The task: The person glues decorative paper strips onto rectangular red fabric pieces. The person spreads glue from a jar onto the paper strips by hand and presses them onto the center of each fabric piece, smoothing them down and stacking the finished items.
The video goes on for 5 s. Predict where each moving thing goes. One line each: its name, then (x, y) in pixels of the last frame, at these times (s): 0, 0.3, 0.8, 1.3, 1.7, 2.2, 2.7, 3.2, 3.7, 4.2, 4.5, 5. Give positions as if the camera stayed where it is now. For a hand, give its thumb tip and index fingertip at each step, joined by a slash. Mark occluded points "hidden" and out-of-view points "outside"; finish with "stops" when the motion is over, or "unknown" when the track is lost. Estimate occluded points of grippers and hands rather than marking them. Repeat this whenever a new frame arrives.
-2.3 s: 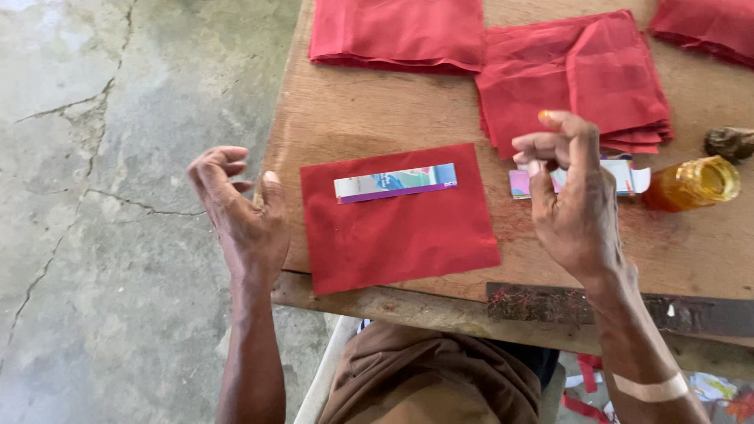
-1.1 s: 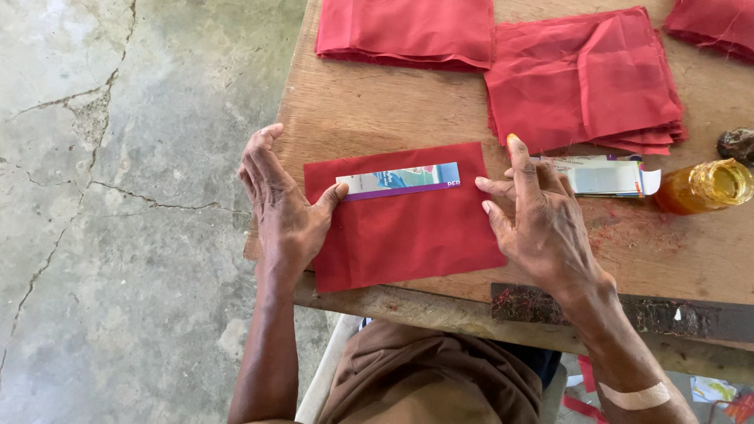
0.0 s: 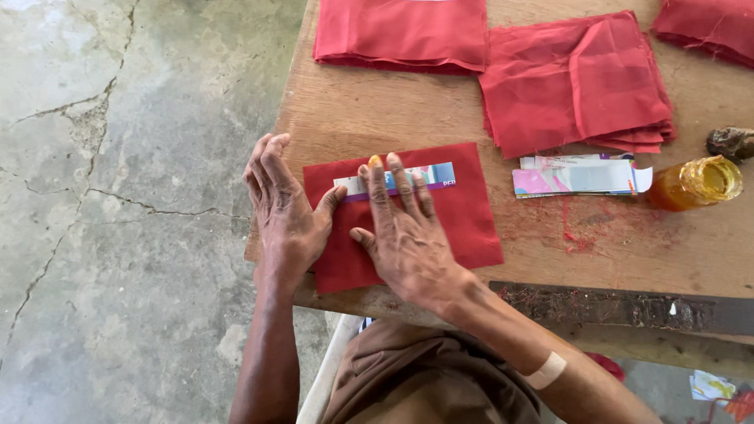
left hand: (342, 192)/(285, 133) (338, 188)/(282, 136) (443, 222)/(400, 169) (357, 226)/(308, 174) (366, 228)/(327, 175) (353, 231)/(309, 176) (360, 231)/(344, 165) (350, 236)/(308, 180) (332, 216)/(300, 171) (364, 185)/(299, 126) (338, 177)/(270, 130) (319, 178)/(309, 173)
right hand: (357, 229)/(375, 163) (463, 203)/(493, 149) (458, 210)/(457, 159) (423, 211)/(426, 151) (470, 203)/(483, 146) (415, 215)/(424, 155) (469, 201)/(474, 146) (436, 210)/(440, 157) (453, 206)/(471, 152) (390, 210)/(385, 148) (393, 211)/(405, 145) (468, 186)/(492, 122)

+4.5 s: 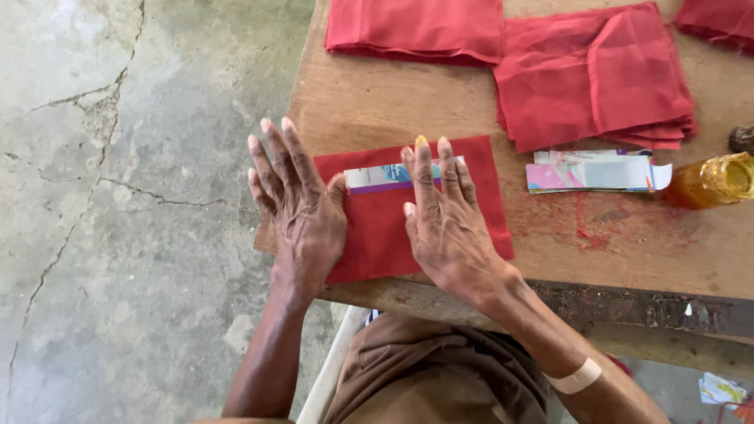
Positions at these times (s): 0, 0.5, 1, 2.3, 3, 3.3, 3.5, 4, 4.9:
red fabric piece: (410, 212) (408, 212) (439, 248) (563, 166) outside outside outside stops
blue and purple paper strip: (404, 175) (402, 175) hidden (507, 130) outside outside outside stops
left hand: (350, 172)/(283, 122) (330, 172)/(321, 166) (410, 203)/(356, 80) (432, 161)/(427, 69) outside outside outside outside (585, 79)/(586, 69)
right hand: (405, 207)/(420, 140) (482, 184)/(509, 118) (402, 194)/(385, 77) (597, 84)/outside outside (510, 5)/outside (500, 36)/outside (501, 48)/outside (702, 109)/outside

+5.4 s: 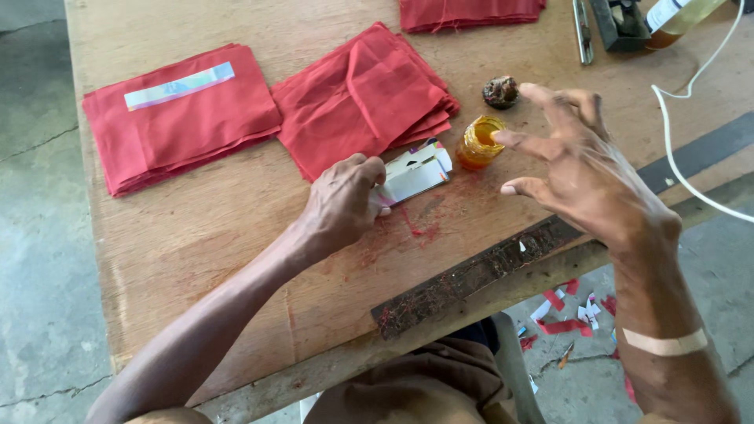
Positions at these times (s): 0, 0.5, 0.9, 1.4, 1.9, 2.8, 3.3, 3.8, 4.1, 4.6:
pink, white and orange paper strip: (410, 181) (408, 173) (398, 163) (317, 178) (290, 204) (489, 291) (487, 297) (476, 294) stops
left hand: (383, 202)/(377, 182) (376, 179)/(379, 174) (369, 187)/(358, 158) (321, 180)/(307, 156) (286, 228)/(281, 202) (462, 308)/(467, 288) (459, 311)/(466, 291) (421, 290)/(419, 263) (404, 284)/(407, 264) (407, 294)/(406, 270)
right hand: (504, 200)/(497, 141) (495, 173)/(477, 137) (501, 182)/(494, 133) (535, 226)/(573, 184) (530, 338)/(547, 277) (525, 349)/(538, 266) (501, 351)/(520, 270) (456, 381)/(453, 305) (469, 373)/(480, 304) (516, 328)/(531, 249)

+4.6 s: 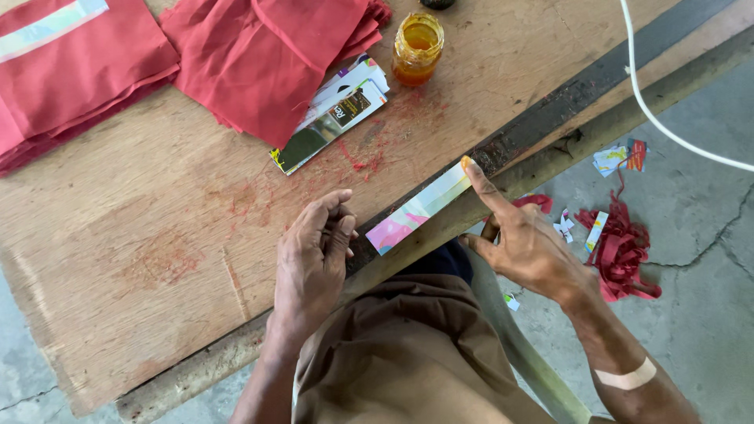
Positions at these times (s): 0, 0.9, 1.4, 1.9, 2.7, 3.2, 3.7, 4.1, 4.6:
left hand: (350, 219)/(347, 195) (341, 221)/(341, 198) (344, 226)/(342, 202) (337, 220)/(335, 196) (338, 217)/(335, 192) (337, 214)/(336, 190) (338, 216)/(339, 192) stops
right hand: (473, 242)/(480, 159) (456, 185)/(448, 101) (441, 109)/(421, 54) (475, 154)/(519, 64) (424, 276)/(408, 202) (418, 272)/(388, 214) (440, 282)/(389, 234) (484, 240)/(450, 192) (511, 224)/(480, 161)

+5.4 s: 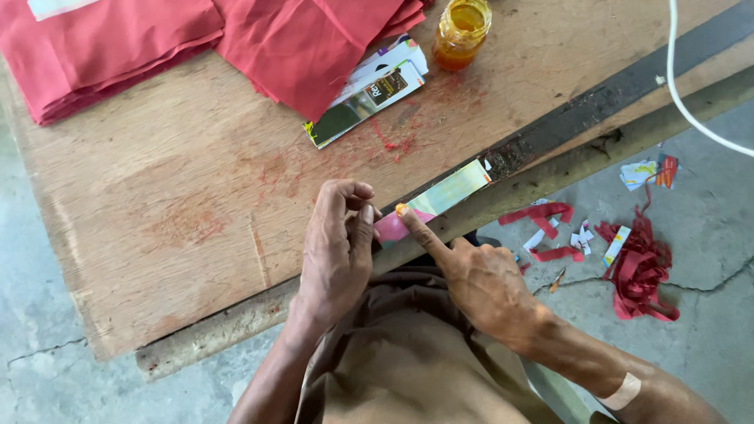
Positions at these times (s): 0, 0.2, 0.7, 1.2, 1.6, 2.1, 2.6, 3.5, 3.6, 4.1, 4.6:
pink, white and orange paper strip: (434, 203) (434, 203) (434, 203) (434, 203) (434, 203) (451, 186) (448, 174) (502, 58) (465, 94) (395, 196) (348, 206)
creased red fabric piece: (312, 33) (312, 33) (312, 33) (312, 33) (312, 33) (312, 33) (312, 33) (312, 33) (312, 33) (307, 15) (236, 135)
left hand: (369, 207)/(368, 194) (377, 244)/(364, 207) (385, 256)/(376, 218) (390, 244)/(389, 221) (389, 238)/(386, 225) (397, 232)/(389, 212) (386, 230)/(376, 202) (368, 175)/(358, 161) (328, 138)/(318, 130) (271, 91)/(280, 72) (203, 231)/(205, 203)
right hand: (459, 266)/(408, 211) (450, 277)/(407, 219) (460, 259)/(439, 194) (435, 271)/(408, 210) (494, 222)/(500, 156) (400, 222)/(402, 197) (449, 161)/(461, 153) (539, 74)/(567, 59) (503, 101)/(530, 85) (454, 198)/(462, 175) (446, 189)/(462, 168)

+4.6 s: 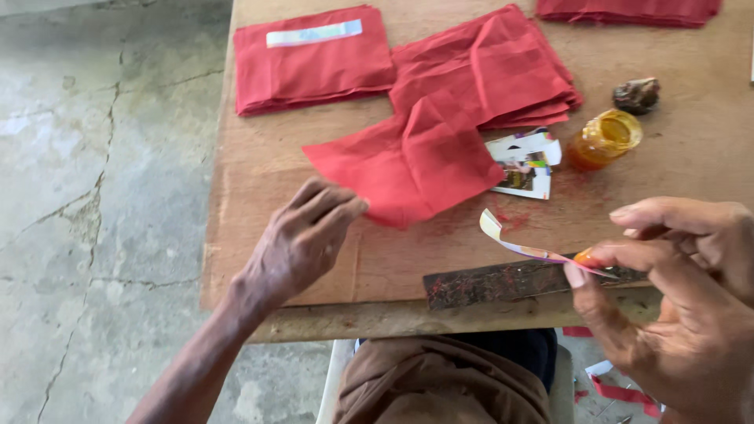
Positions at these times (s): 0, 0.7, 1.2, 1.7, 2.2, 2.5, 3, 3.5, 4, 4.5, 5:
pink, white and orange paper strip: (536, 252) (472, 201) (451, 169) (472, 134) (464, 143) (456, 144) (458, 146) (456, 147) (435, 144) (442, 152) (420, 157)
creased red fabric piece: (406, 163) (360, 220) (360, 220) (360, 220) (345, 221) (347, 224) (342, 222) (342, 222) (342, 222) (336, 224) (336, 224)
left hand: (340, 223)/(358, 203) (295, 277)/(302, 240) (381, 220)/(382, 137) (308, 188)/(311, 149) (299, 218)/(247, 152) (290, 231)/(256, 174) (252, 207)/(227, 190) (368, 239)/(365, 139) (396, 243)/(413, 200) (364, 225)/(344, 161) (370, 223)/(380, 173)
right hand: (572, 265)/(596, 253) (512, 194)/(534, 186) (483, 165)/(498, 143) (510, 127)/(539, 113) (500, 132)/(523, 124) (490, 135)/(510, 127) (488, 138)/(506, 133) (486, 137)/(504, 128) (464, 134)/(491, 128) (474, 141)/(493, 131) (465, 146)/(476, 127)

